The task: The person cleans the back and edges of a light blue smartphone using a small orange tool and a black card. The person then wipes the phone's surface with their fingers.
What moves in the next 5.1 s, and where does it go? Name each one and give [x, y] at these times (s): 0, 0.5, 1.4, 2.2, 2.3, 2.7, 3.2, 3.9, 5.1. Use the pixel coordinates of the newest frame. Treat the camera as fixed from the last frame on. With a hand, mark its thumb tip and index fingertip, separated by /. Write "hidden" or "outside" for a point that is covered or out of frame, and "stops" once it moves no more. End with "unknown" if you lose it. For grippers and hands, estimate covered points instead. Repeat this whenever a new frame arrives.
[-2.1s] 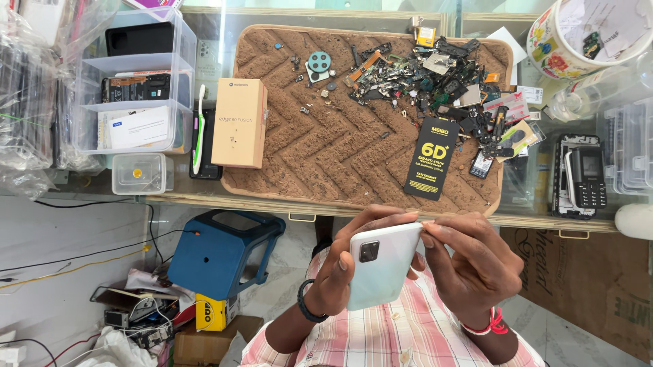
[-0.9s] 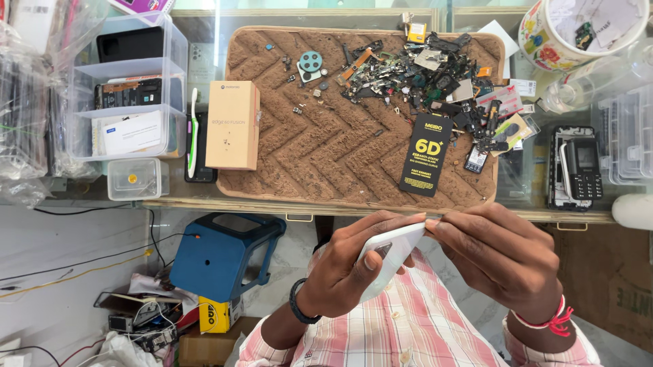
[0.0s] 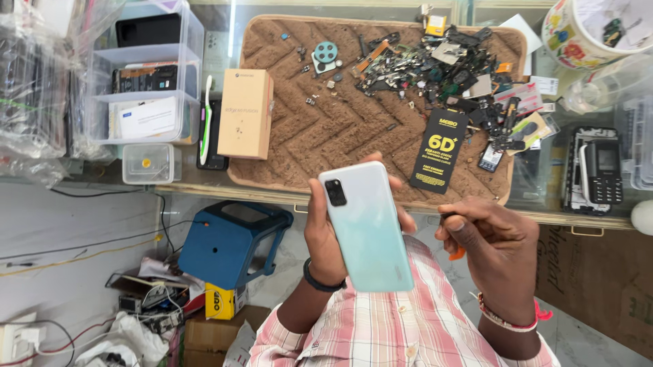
light blue smartphone: [366, 227] [353, 210] [380, 279] [383, 286] [383, 286] [386, 287] [386, 291] [389, 289] [410, 268]
small orange-handled blade tool: [457, 248] [437, 252] [474, 239] [507, 214] [513, 215] [527, 223] [526, 218] hidden hidden
left hand: [307, 182]/[376, 160] [279, 201]/[323, 151] [398, 265]/[435, 254] [405, 287]/[447, 240] [409, 291]/[448, 238] [413, 295]/[444, 239] [419, 294]/[446, 246] [411, 296]/[457, 257] [404, 274]/[442, 232]
right hand: [448, 222]/[442, 211] [402, 248]/[408, 231] [437, 256]/[441, 240] [459, 254]/[449, 248] [458, 261]/[446, 248] [479, 274]/[450, 245] [496, 284]/[445, 247] [474, 270]/[467, 247] [441, 253]/[449, 238]

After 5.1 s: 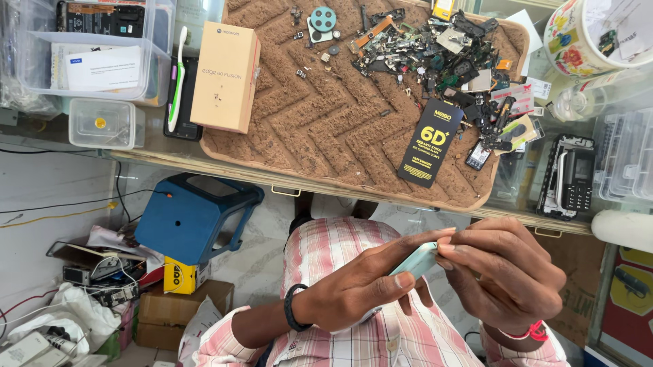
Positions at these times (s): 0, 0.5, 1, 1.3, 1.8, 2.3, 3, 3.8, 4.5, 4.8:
light blue smartphone: [410, 267] [408, 265] [406, 275] [407, 275] [397, 271] [368, 256] [378, 262] [388, 253] stops
small orange-handled blade tool: hidden hidden hidden hidden hidden [469, 243] [474, 234] [438, 215] stops
left hand: [407, 276]/[444, 230] [408, 279]/[442, 230] [418, 288]/[445, 246] [418, 289]/[444, 245] [393, 270]/[434, 236] [328, 236]/[400, 202] [348, 246]/[409, 205] [369, 259]/[414, 212] [373, 256]/[419, 213] [369, 255]/[415, 220]
right hand: [441, 253]/[454, 238] [444, 255]/[451, 242] [440, 264]/[447, 244] [445, 266]/[445, 244] [438, 257]/[441, 238] [484, 219]/[476, 215] [433, 225]/[439, 216] [441, 226]/[435, 218] [441, 242]/[433, 213] [443, 241]/[437, 215]

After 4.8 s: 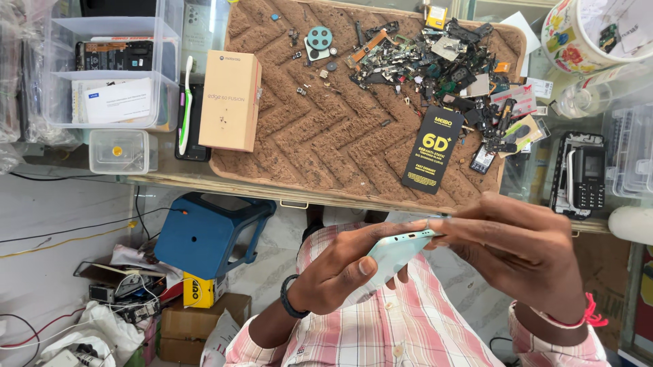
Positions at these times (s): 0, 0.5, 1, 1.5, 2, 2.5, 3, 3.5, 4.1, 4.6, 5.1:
light blue smartphone: [391, 261] [379, 277] [361, 276] [358, 267] [356, 266] [358, 269] [356, 272] [330, 266] [348, 281] [359, 282] [356, 280]
small orange-handled blade tool: [438, 222] [440, 223] [442, 224] [431, 220] [436, 225] [441, 230] [450, 237] [393, 202] [432, 244] [428, 255] [449, 242]
black 6D+ card: [433, 149] [433, 149] [433, 149] [433, 149] [433, 149] [433, 149] [433, 149] [433, 153] [446, 150] [468, 202] [452, 209]
left hand: [369, 262]/[416, 225] [360, 260]/[415, 240] [346, 255]/[385, 240] [340, 234]/[373, 225] [337, 231]/[370, 223] [338, 233]/[369, 226] [335, 252]/[367, 240] [302, 239]/[329, 223] [326, 269]/[356, 259] [344, 272]/[372, 263] [347, 265]/[376, 255]
right hand: [444, 245]/[436, 220] [445, 258]/[429, 251] [419, 253]/[398, 249] [412, 243]/[387, 241] [417, 239]/[384, 235] [417, 244]/[393, 239] [425, 253]/[404, 240] [422, 180]/[455, 175] [426, 170]/[439, 157] [430, 252]/[419, 235] [430, 259]/[421, 241]

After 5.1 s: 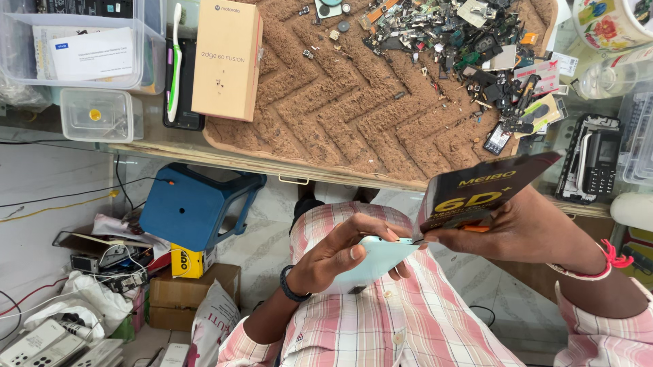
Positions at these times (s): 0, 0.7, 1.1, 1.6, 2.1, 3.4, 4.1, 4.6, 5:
light blue smartphone: [368, 264] [368, 257] [343, 242] [335, 239] [357, 238] [353, 238] [353, 240] [352, 240] [360, 243]
small orange-handled blade tool: [471, 229] [462, 218] [425, 200] [492, 149] [504, 147] stops
black 6D+ card: [480, 195] [449, 209] [362, 143] [336, 133] [382, 135] [438, 139] [440, 155] [445, 163] [432, 169]
left hand: [360, 249]/[390, 238] [363, 233]/[391, 225] [358, 215]/[367, 193] [345, 199]/[355, 194] [373, 195]/[388, 193] [355, 195]/[370, 200] [357, 197]/[366, 201] [356, 197]/[367, 203] [369, 200]/[368, 211]
right hand: [445, 244]/[436, 225] [428, 232]/[416, 217] [414, 213]/[410, 206] [488, 153]/[495, 158] [416, 181]/[410, 170] [392, 203]/[395, 188] [386, 202]/[393, 192] [389, 204]/[393, 191] [390, 208]/[398, 191]

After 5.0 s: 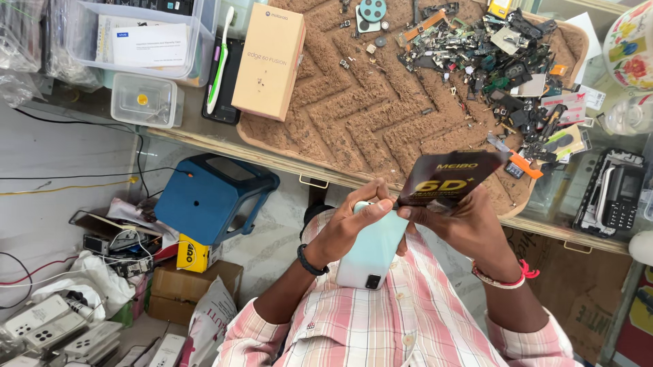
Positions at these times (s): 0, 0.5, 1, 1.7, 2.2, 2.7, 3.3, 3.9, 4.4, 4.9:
light blue smartphone: [371, 248] [386, 255] [394, 254] [407, 261] [406, 253] [386, 175] [387, 199] [386, 196] [404, 215] [406, 228]
black 6D+ card: [448, 180] [437, 209] [457, 192] [455, 206] [457, 179] [472, 192] [483, 210] [482, 215] [503, 225] [506, 228]
left hand: [384, 206]/[381, 218] [393, 197]/[416, 219] [394, 209]/[418, 225] [411, 229]/[426, 274] [399, 210]/[432, 246] [334, 136]/[367, 114] [357, 146]/[379, 146] [363, 149]/[380, 148] [401, 173]/[408, 170] [408, 191]/[411, 188]
right hand: [404, 216]/[412, 201] [412, 223]/[413, 207] [418, 221]/[422, 203] [442, 233]/[439, 217] [455, 229]/[450, 215] [435, 213]/[438, 207] [426, 226]/[429, 219] [417, 232]/[422, 228] [430, 224]/[433, 219] [432, 220]/[436, 212]

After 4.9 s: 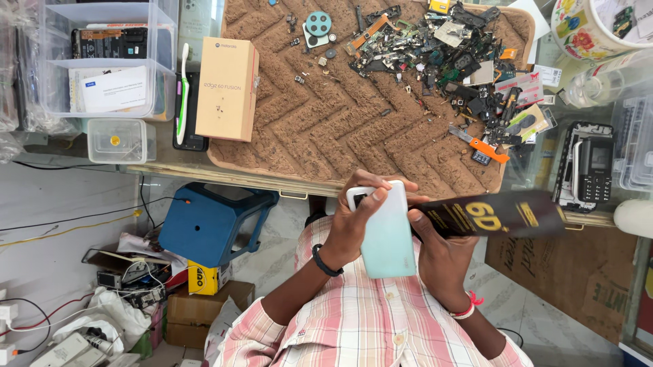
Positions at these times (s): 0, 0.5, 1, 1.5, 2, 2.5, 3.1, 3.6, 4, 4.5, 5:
light blue smartphone: [385, 229] [371, 233] [374, 239] [378, 241] [385, 246] [387, 246] [399, 253] [403, 258] [405, 252] [408, 240] [407, 249]
black 6D+ card: [487, 215] [458, 202] [467, 209] [479, 218] [498, 201] [484, 200] [493, 185] [489, 201] [494, 181] [513, 178] [504, 216]
left hand: [381, 193]/[385, 189] [346, 182]/[378, 185] [349, 193]/[390, 198] [355, 190]/[398, 203] [370, 198]/[414, 201] [376, 189]/[417, 219] [393, 192]/[437, 226] [410, 201]/[438, 248] [405, 199]/[448, 230] [401, 201]/[440, 231] [415, 209]/[438, 254]
right hand: [413, 217]/[417, 208] [398, 225]/[402, 222] [403, 220]/[405, 223] [411, 228]/[414, 226] [422, 213]/[427, 212] [426, 214]/[440, 203] [437, 222]/[445, 214] [437, 223]/[441, 214] [440, 223]/[444, 213] [452, 216]/[459, 207] [449, 225]/[457, 214]

